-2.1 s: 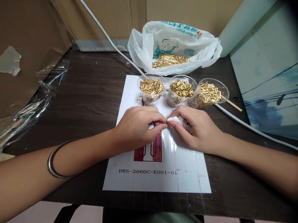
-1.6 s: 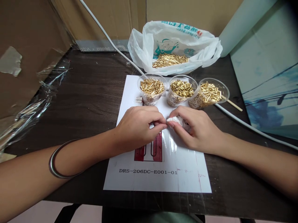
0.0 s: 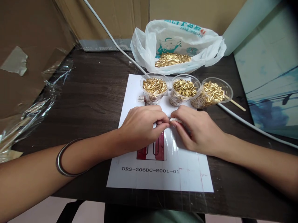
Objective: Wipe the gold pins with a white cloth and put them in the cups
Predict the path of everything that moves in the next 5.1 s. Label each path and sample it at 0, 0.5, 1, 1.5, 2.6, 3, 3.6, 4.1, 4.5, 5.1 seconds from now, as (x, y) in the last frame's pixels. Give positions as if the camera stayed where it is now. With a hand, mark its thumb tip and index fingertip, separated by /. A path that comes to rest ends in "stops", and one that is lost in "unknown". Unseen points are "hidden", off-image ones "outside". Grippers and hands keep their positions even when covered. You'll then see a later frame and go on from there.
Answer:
white cloth: (175, 120) (174, 121) (176, 119) (177, 122) (175, 120) (173, 120) (172, 121) (172, 120) (171, 121) (188, 132)
right hand: (174, 126)/(172, 123) (174, 126)/(173, 123) (174, 125)/(172, 123) (175, 122)/(172, 122) (173, 125)/(170, 122) (174, 127)/(171, 124) (173, 127)/(173, 124) (173, 126)/(172, 124) (173, 126)/(171, 124) (179, 130)/(173, 127)

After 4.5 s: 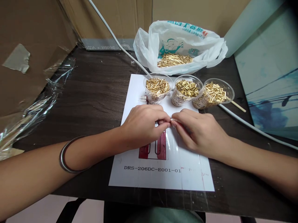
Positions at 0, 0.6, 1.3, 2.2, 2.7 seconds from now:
white cloth: (174, 120) (191, 132) (191, 130) (243, 80) (240, 80)
right hand: (176, 126)/(173, 124) (182, 129)/(175, 126) (182, 128)/(175, 124) (215, 91)/(217, 82) (212, 89)/(215, 83)

